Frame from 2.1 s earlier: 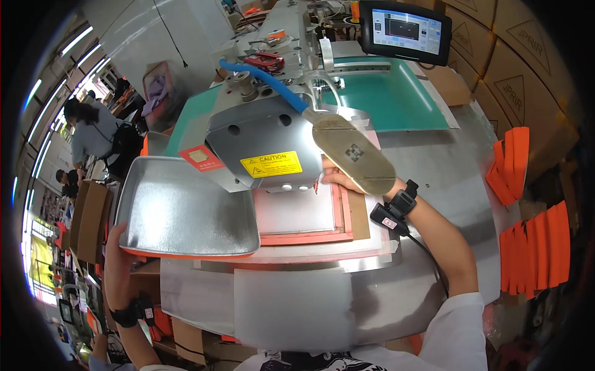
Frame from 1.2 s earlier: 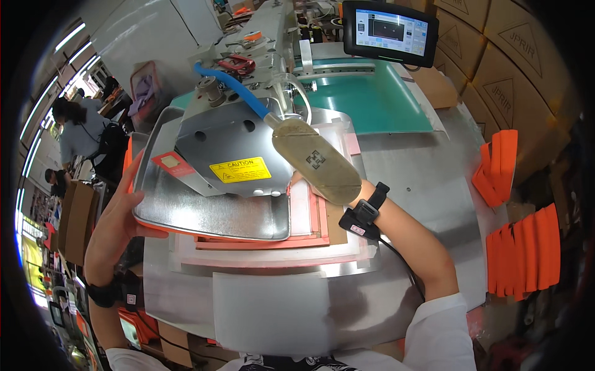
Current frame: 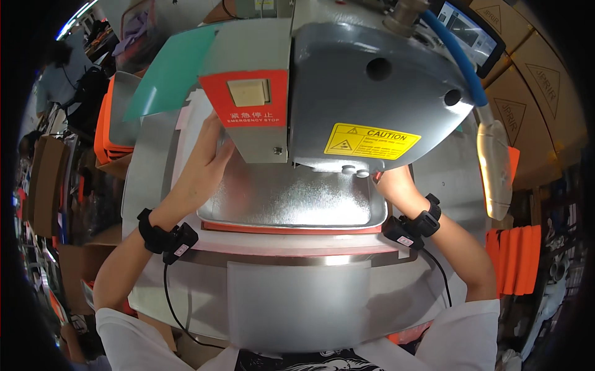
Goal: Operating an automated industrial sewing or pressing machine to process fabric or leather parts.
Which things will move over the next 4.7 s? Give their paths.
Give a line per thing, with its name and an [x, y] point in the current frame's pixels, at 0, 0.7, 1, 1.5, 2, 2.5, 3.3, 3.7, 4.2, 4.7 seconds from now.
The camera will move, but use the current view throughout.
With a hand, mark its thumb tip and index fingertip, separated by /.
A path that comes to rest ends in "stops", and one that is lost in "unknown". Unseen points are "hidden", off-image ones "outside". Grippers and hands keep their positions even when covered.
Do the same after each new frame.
orange case shell with silver lining: [292, 182] [290, 174] [287, 174] [287, 174] [284, 165] stops
left hand: [231, 148]/[233, 119] [209, 190]/[213, 128] [204, 220]/[212, 130] [201, 225]/[209, 138] [193, 225]/[207, 132] [197, 228]/[205, 138] [192, 225]/[204, 136] [198, 226]/[204, 143] [201, 221]/[208, 149] [203, 218]/[209, 145]
right hand: [366, 158]/[360, 138] [378, 177]/[384, 140] [378, 192]/[383, 158] [376, 195]/[378, 162] [377, 193]/[372, 132] [378, 201]/[375, 139] [377, 199]/[373, 136] [382, 204]/[374, 136] [386, 203]/[378, 134] [387, 203]/[378, 140]

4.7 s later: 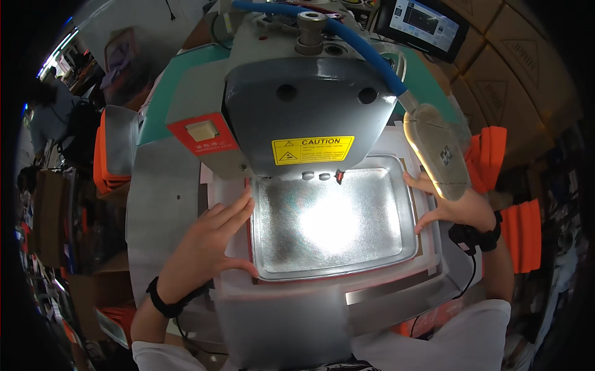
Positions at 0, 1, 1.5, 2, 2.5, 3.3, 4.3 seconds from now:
orange case shell with silver lining: [333, 219] [338, 216] [336, 213] [326, 214] [361, 179] [381, 167] [257, 225]
left hand: [255, 275]/[250, 202] [267, 270]/[261, 198] [262, 257]/[249, 206] [259, 251]/[249, 246] [226, 253]/[223, 228] [237, 238]/[238, 212] [225, 253]/[220, 188]
right hand: [419, 236]/[409, 179] [420, 231]/[411, 173] [417, 226]/[408, 169] [417, 219]/[409, 162] [418, 213]/[409, 160] [407, 205]/[399, 155] [407, 154]/[397, 161]

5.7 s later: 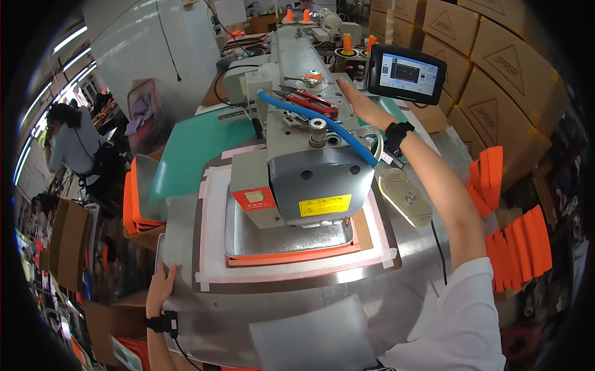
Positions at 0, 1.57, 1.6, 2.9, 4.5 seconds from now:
orange case shell with silver lining: [284, 234] [269, 228] [269, 227] [242, 213] [372, 312]
left hand: [174, 266]/[162, 261] [208, 230]/[206, 199] [209, 227]/[206, 196] [186, 197]/[185, 161] [334, 286]/[334, 252]
right hand: [342, 81]/[337, 84] [356, 239]/[342, 227] [355, 239]/[342, 228] [325, 254]/[306, 236] [358, 252]/[343, 248]

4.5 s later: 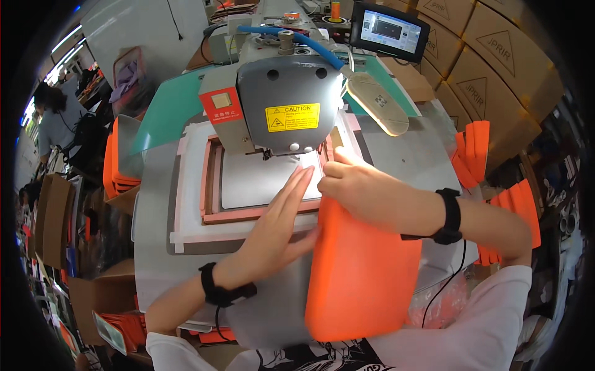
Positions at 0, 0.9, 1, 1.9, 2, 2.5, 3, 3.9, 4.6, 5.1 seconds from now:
orange case shell with silver lining: [363, 264] [355, 230] [358, 227] [329, 236] [330, 232] [327, 265] [327, 261] [321, 261] [243, 268] [231, 270]
left hand: [320, 229]/[319, 186] [262, 194]/[270, 175] [262, 212]/[266, 188] [277, 227]/[290, 216] [282, 231]/[290, 210] [261, 244]/[286, 253] [258, 227]/[263, 233] [260, 244]/[265, 232] [175, 327]/[161, 305] [152, 333]/[163, 308]
right hand: [346, 191]/[329, 185] [342, 159]/[338, 126] [371, 181]/[361, 143] [395, 189]/[381, 177] [403, 201]/[385, 175] [458, 261]/[393, 230] [433, 244]/[395, 193] [412, 215]/[398, 191] [342, 302]/[305, 253] [313, 358]/[267, 293]

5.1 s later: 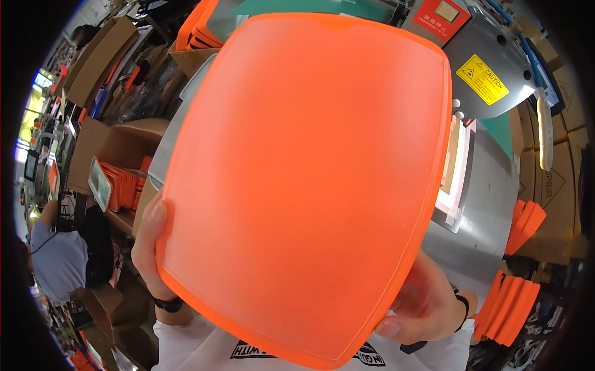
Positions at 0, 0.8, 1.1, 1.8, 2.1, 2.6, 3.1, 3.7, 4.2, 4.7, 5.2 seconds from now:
orange case shell with silver lining: [307, 176] [310, 170] [307, 173] [229, 163] [83, 212] [174, 195] [189, 177] [179, 184] [194, 174] [159, 148] [159, 148]
translucent plastic sheet: hidden hidden hidden hidden [293, 257] [293, 257] [293, 257] [293, 257] [293, 257] [325, 237] [387, 157]
left hand: [150, 209]/[183, 181] [144, 216]/[167, 195] [147, 203]/[177, 200] [111, 202]/[127, 163] [93, 247]/[64, 228] [224, 209]/[209, 193] [247, 187]/[246, 176] [221, 241]/[221, 237] [214, 199]/[230, 181] [138, 242]/[133, 234] [192, 131]/[254, 166]
right hand: [372, 335]/[361, 230] [378, 342]/[365, 238] [371, 336]/[359, 235] [361, 256]/[345, 244] [382, 214]/[375, 217] [382, 199]/[373, 203] [386, 196]/[378, 200] [377, 221]/[368, 219] [364, 257]/[353, 235] [372, 303]/[364, 286] [443, 260]/[440, 234]

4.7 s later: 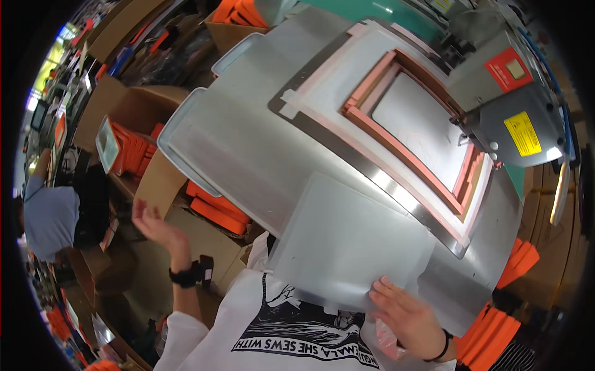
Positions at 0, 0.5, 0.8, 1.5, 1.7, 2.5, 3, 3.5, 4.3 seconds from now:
translucent plastic sheet: [351, 243] [450, 193] [353, 183] [422, 122] [428, 130] [424, 140] [428, 137] [421, 138] [417, 133]
left hand: [144, 208]/[139, 199] [255, 110]/[304, 160] [358, 131]/[361, 123] [399, 68]/[400, 70] [390, 82]/[393, 75] [388, 94]/[384, 94] [392, 91]/[389, 92] [398, 97]/[393, 96] [371, 108]/[366, 94]
right hand: [378, 313]/[375, 296] [459, 288]/[465, 266] [377, 256]/[376, 229] [448, 154]/[459, 138] [480, 154]/[482, 144] [496, 180]/[499, 174] [475, 186]/[469, 170] [449, 177]/[455, 174] [449, 191]/[458, 187]

